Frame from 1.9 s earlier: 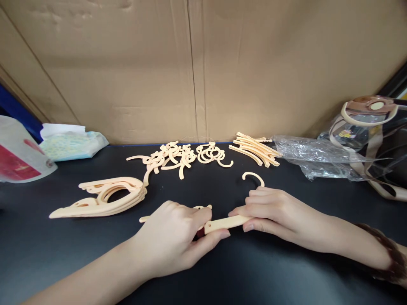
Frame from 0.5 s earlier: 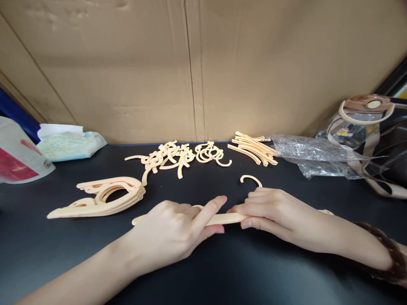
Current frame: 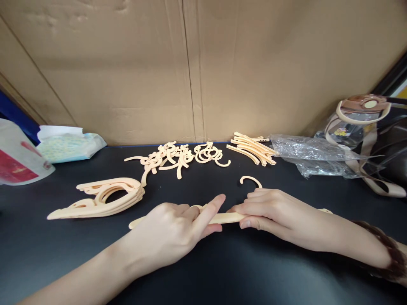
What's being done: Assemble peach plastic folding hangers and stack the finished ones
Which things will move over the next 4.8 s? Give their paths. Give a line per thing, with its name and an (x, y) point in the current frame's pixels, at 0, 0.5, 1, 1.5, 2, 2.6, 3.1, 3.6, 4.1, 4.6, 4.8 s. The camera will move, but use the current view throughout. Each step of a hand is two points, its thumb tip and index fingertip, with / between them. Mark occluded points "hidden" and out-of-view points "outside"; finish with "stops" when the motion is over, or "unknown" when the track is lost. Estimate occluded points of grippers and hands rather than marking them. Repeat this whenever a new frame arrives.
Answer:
peach folding hanger: (229, 218) (230, 213) (228, 205) (228, 194) (229, 202) (232, 201) (232, 196) (233, 205) (211, 175) (199, 190) (204, 192)
peach notched hanger end piece: (189, 221) (189, 221) (189, 221) (189, 221) (189, 221) (189, 221) (189, 221) (189, 221) (189, 221) (227, 225) (230, 214)
left hand: (217, 227)/(220, 198) (218, 222)/(218, 195) (202, 204)/(209, 204) (194, 188)/(204, 182) (213, 225)/(219, 189) (203, 207)/(219, 205) (205, 205)/(219, 200) (206, 214)/(228, 200) (201, 199)/(203, 164) (195, 204)/(201, 186) (204, 209)/(209, 173)
right hand: (240, 224)/(241, 232) (241, 219)/(236, 226) (239, 218)/(234, 204) (242, 196)/(238, 180) (236, 203)/(238, 156) (242, 199)/(231, 171) (245, 190)/(242, 163) (247, 199)/(231, 196) (240, 221)/(224, 194) (230, 225)/(218, 200) (235, 207)/(237, 206)

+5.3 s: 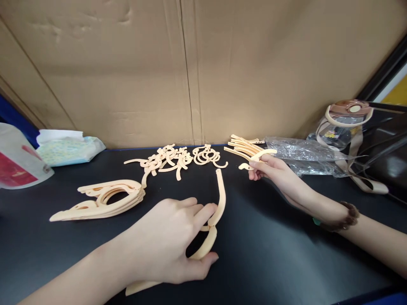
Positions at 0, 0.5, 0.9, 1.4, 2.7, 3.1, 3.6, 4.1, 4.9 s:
peach folding hanger: (212, 229) (219, 252) (213, 252) (200, 227) (191, 209) (192, 207) (194, 208) (200, 211) (197, 210)
peach notched hanger end piece: (255, 158) (245, 169) (242, 176) (252, 172) (236, 185) (234, 187) (237, 193) (241, 202) (240, 189)
left hand: (206, 250)/(209, 223) (214, 300)/(212, 259) (224, 257)/(201, 246) (199, 233)/(219, 212) (213, 199)/(196, 213) (211, 199)/(196, 212) (210, 200)/(212, 190) (214, 207)/(222, 203) (214, 203)/(220, 195)
right hand: (248, 161)/(252, 171) (239, 171)/(238, 180) (235, 181)/(235, 191) (241, 173)/(247, 175) (242, 180)/(231, 181) (241, 186)/(231, 189) (241, 193)/(234, 198) (244, 200)/(237, 199) (242, 181)/(236, 187)

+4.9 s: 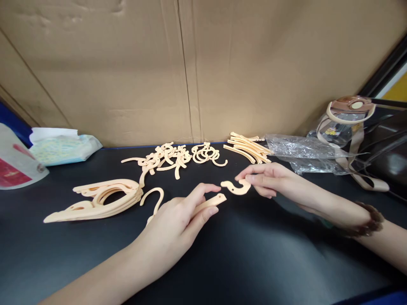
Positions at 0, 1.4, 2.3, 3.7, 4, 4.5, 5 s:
peach folding hanger: (196, 210) (204, 218) (222, 226) (218, 224) (215, 224) (165, 173) (103, 190)
peach notched hanger end piece: (240, 188) (246, 210) (237, 213) hidden hidden hidden hidden
left hand: (214, 203)/(219, 194) (218, 214)/(226, 208) (219, 233)/(238, 221) (226, 254)/(228, 188) (223, 260)/(220, 203) (186, 190)/(175, 159) (120, 197)/(113, 176)
right hand: (242, 180)/(235, 185) (241, 201)/(238, 208) (236, 232)/(226, 213) (238, 243)/(248, 242) (239, 210)/(250, 221) (238, 212)/(239, 216) (237, 220)/(231, 216)

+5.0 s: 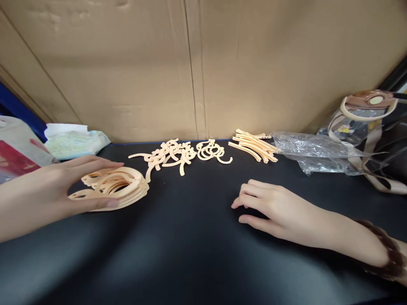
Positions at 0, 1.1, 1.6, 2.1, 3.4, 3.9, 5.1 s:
peach notched hanger end piece: (150, 169) (150, 169) (150, 169) (148, 167) (240, 232) (227, 224) (227, 224)
peach notched hanger end piece: (147, 157) (147, 157) (147, 157) (153, 157) (209, 198) (216, 197) (221, 205)
peach hanger hook: (223, 161) (223, 161) (223, 161) (223, 161) (233, 159) (234, 181) (243, 207)
left hand: (127, 191)/(120, 171) (122, 195)/(124, 173) (130, 181)/(128, 162) (160, 162)/(156, 157) (227, 235)/(239, 224) (207, 204)/(219, 190) (218, 227)/(227, 197)
right hand: (241, 218)/(235, 213) (241, 217)/(235, 214) (242, 218)/(236, 214) (242, 218)/(235, 212) (230, 186)/(223, 164) (236, 190)/(238, 193) (244, 175)/(239, 161)

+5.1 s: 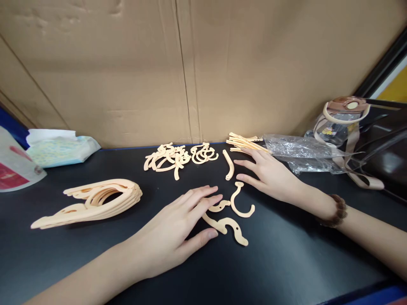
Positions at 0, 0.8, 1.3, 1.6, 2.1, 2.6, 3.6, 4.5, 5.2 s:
peach notched hanger end piece: (216, 206) (216, 206) (216, 206) (216, 206) (215, 207) (197, 195) (190, 196) (193, 195) (184, 186)
peach hanger hook: (238, 203) (238, 203) (238, 203) (238, 203) (238, 203) (237, 209) (232, 171) (230, 195) (247, 199)
peach curved hanger arm: (230, 164) (222, 168) (222, 168) (228, 174) (218, 179) (209, 177) stops
peach curved hanger arm: hidden (248, 154) (231, 173) (232, 178) (228, 187) (214, 183) (213, 199) (223, 214) (215, 193)
left hand: (214, 229)/(222, 199) (214, 229)/(223, 202) (214, 230)/(221, 195) (217, 237)/(228, 202) (211, 221)/(220, 200) (198, 198)/(197, 192) (188, 187)/(191, 191) (196, 188)/(197, 187) (191, 183)/(192, 181)
right hand: (238, 176)/(233, 163) (254, 161)/(253, 154) (246, 170)/(243, 172) (240, 173)/(237, 175) (236, 183)/(231, 173) (241, 196)/(231, 198) (242, 178)/(240, 185) (243, 184)/(251, 197) (237, 190)/(251, 194)

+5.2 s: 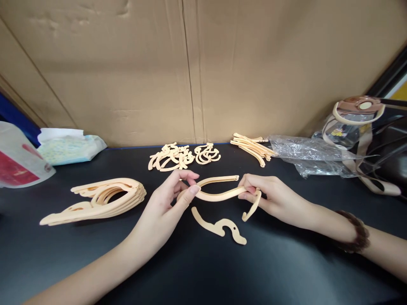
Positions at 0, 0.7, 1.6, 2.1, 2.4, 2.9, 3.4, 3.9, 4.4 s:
peach notched hanger end piece: (189, 189) (192, 188) (192, 193) (196, 199) (198, 204) (197, 203) (195, 204) stops
peach hanger hook: (254, 204) (266, 179) (269, 194) (271, 193) (274, 196) (274, 196) (277, 198) (284, 212) (280, 202)
peach curved hanger arm: (220, 197) (229, 180) (228, 195) stops
left hand: (196, 186)/(197, 183) (199, 186)/(197, 183) (201, 192)/(201, 187) (205, 196)/(216, 194) (207, 204)/(218, 199) (206, 202)/(215, 198) (206, 204)/(215, 199) (203, 203)/(214, 208) (203, 202)/(204, 211)
right hand: (242, 194)/(257, 198) (251, 174)/(265, 182) (251, 182)/(266, 189) (251, 181)/(268, 188) (251, 183)/(266, 189) (251, 181)/(266, 187) (250, 181)/(265, 188) (252, 185)/(270, 194) (248, 183)/(267, 191)

